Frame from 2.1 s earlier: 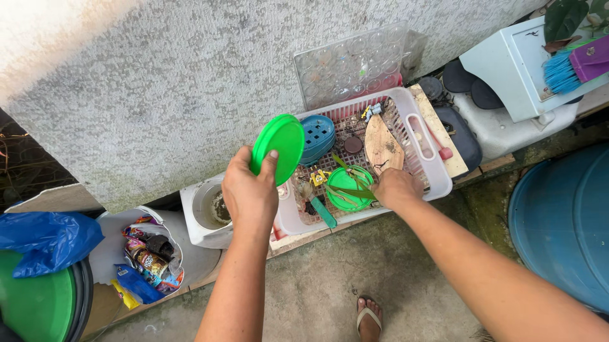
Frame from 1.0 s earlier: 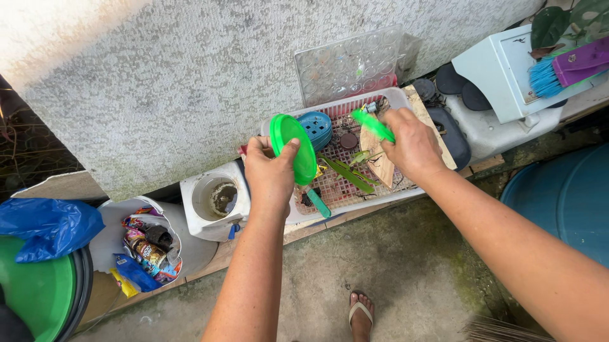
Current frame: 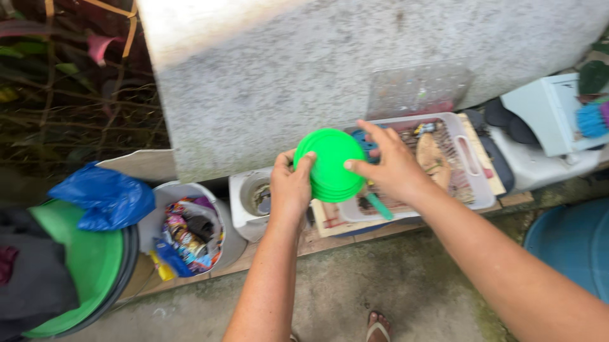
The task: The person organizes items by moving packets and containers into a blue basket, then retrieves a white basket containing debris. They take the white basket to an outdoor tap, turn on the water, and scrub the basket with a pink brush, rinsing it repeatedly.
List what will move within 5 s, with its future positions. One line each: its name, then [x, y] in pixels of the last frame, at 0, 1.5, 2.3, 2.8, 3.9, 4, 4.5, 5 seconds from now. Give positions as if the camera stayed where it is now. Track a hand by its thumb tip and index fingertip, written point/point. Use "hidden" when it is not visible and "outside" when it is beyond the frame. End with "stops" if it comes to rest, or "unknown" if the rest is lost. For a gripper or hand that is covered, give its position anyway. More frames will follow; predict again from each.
green plastic lid: [329, 171] [208, 228] stops
green plastic lid: [330, 161] [210, 226] stops
flat pointed piece of wood: [433, 160] [433, 160] [421, 165] [431, 147] [450, 140] stops
blue oval soap dish: [364, 143] [364, 143] [364, 143] [364, 143] [364, 143] [371, 124] [389, 117] [423, 128]
left hand: [311, 151]/[308, 151] [326, 140]/[301, 119] [368, 141]/[344, 126] [364, 140]/[340, 129] [352, 144]/[334, 139] [353, 145]/[335, 139] [350, 152]/[336, 147] [352, 143]/[338, 138]
right hand: [347, 167]/[358, 123] [378, 156]/[383, 145] [417, 215]/[426, 198] [433, 186]/[441, 182] [383, 169]/[382, 158] [366, 175]/[367, 165] [390, 141]/[390, 141] [421, 155]/[424, 142]

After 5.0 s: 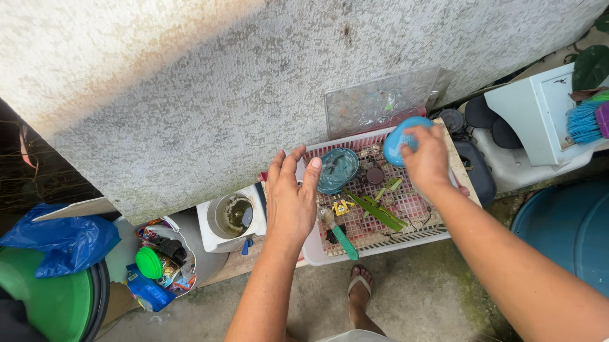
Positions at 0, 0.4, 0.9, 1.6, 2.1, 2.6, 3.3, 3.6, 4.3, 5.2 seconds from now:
dirty blue oval soap dish: [337, 170] [341, 165] [364, 145] [467, 103] stops
blue perforated soap dish insert: hidden hidden [336, 179] [336, 179] [337, 171] [334, 169] [391, 161] stops
white plastic basket: [379, 195] [379, 195] [379, 195] [379, 195] [379, 195] [379, 195] [379, 195] [376, 197] [449, 248] outside
left hand: [316, 160]/[300, 147] [318, 163]/[302, 150] [321, 161]/[304, 147] [327, 162]/[309, 146] [324, 158]/[305, 142] [317, 164]/[299, 150] [313, 167]/[298, 153] [317, 182]/[295, 169] [330, 218]/[316, 208] [276, 172]/[305, 210]
right hand: [403, 151]/[408, 135] [364, 180]/[356, 174] [384, 148]/[384, 144] [402, 169]/[407, 161] [357, 185]/[348, 180] [352, 184]/[346, 179] [422, 152]/[432, 144] [460, 204]/[467, 179] [529, 197]/[516, 186] [539, 88]/[534, 86]

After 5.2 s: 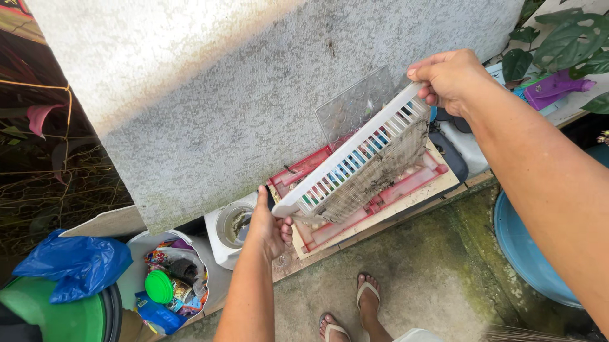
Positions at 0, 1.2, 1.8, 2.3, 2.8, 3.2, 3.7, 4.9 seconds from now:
white plastic basket: [357, 161] [354, 145] [359, 124] [364, 138] [363, 124] [347, 128] [344, 132] [366, 150]
clump of dark stringy debris: hidden [308, 131] [308, 131] [308, 131] [308, 131] [308, 131] [308, 131] [271, 129]
left hand: [259, 187]/[289, 211] [290, 206]/[269, 169] [235, 162]/[229, 160] [223, 123]/[249, 125] [290, 105]/[292, 105] [338, 137]/[323, 151] [304, 133]/[299, 136] [311, 129]/[305, 129]
right hand: [412, 74]/[410, 74] [446, 159]/[441, 157] [442, 150]/[440, 113] [422, 176]/[415, 131] [434, 160]/[439, 123] [418, 180]/[425, 141] [410, 177]/[414, 145] [417, 190]/[424, 160]

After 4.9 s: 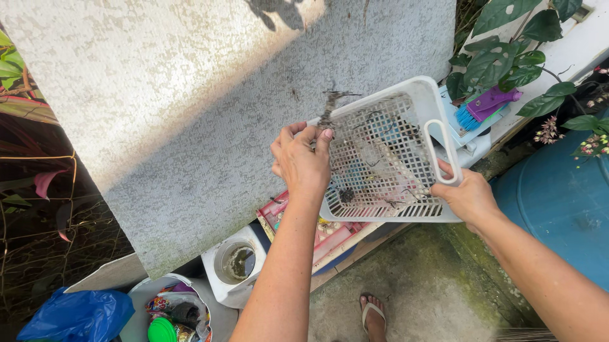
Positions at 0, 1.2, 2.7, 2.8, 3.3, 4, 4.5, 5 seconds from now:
white plastic basket: [381, 154] [370, 137] [375, 132] [376, 134] [387, 127] [360, 139] [360, 130] [338, 142]
left hand: [330, 135]/[323, 136] [323, 192]/[319, 176] [316, 189]/[319, 181] [317, 191]/[317, 185] [315, 187]/[316, 182] [307, 189]/[308, 161] [300, 221]/[291, 202] [200, 294]/[129, 294]
right hand: [432, 191]/[435, 162] [442, 188]/[439, 168] [445, 183]/[445, 160] [444, 184]/[445, 161] [444, 174]/[453, 142] [430, 179]/[433, 150] [436, 171]/[441, 136] [438, 172]/[431, 155]

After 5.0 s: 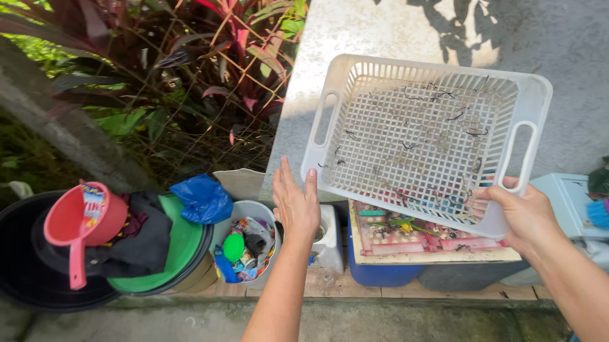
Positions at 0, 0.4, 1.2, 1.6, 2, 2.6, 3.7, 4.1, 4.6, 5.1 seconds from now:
white plastic basket: [422, 144] [343, 171] outside outside outside outside outside outside outside outside
left hand: [313, 173]/[282, 160] [214, 199]/[213, 191] outside outside outside outside outside outside outside outside
right hand: [485, 191]/[487, 180] [426, 198]/[422, 190] [141, 268]/[140, 250] [31, 304]/[39, 290] outside outside outside outside outside outside

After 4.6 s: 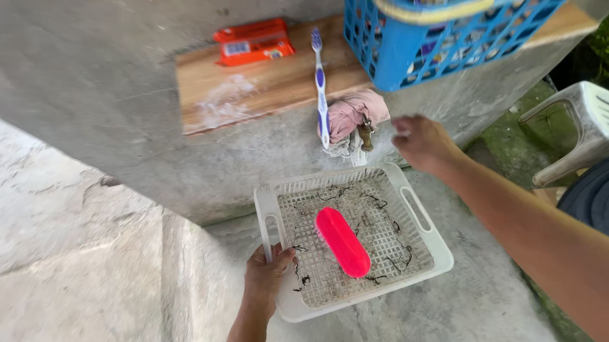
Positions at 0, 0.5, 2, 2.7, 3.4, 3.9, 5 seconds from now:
white plastic basket: [350, 239] [352, 218] [346, 234] [358, 245] [353, 249] stops
pink scrub brush: [343, 242] [343, 242] [343, 242] [343, 242] [343, 242] [343, 242] [371, 246]
metal tap handle: [366, 124] [366, 124] [366, 124] [366, 124] [374, 112] [379, 104] hidden
left hand: [293, 250]/[289, 247] [311, 220]/[307, 221] [331, 227]/[325, 229] [343, 205]/[338, 196] [387, 129]/[395, 130] [384, 137]/[389, 137] [326, 273]/[308, 241]
right hand: [397, 136]/[396, 122] [367, 113]/[389, 94] [375, 169]/[367, 176] [381, 147]/[379, 162] [372, 101]/[378, 97] [372, 105]/[388, 93] [371, 258]/[378, 246]

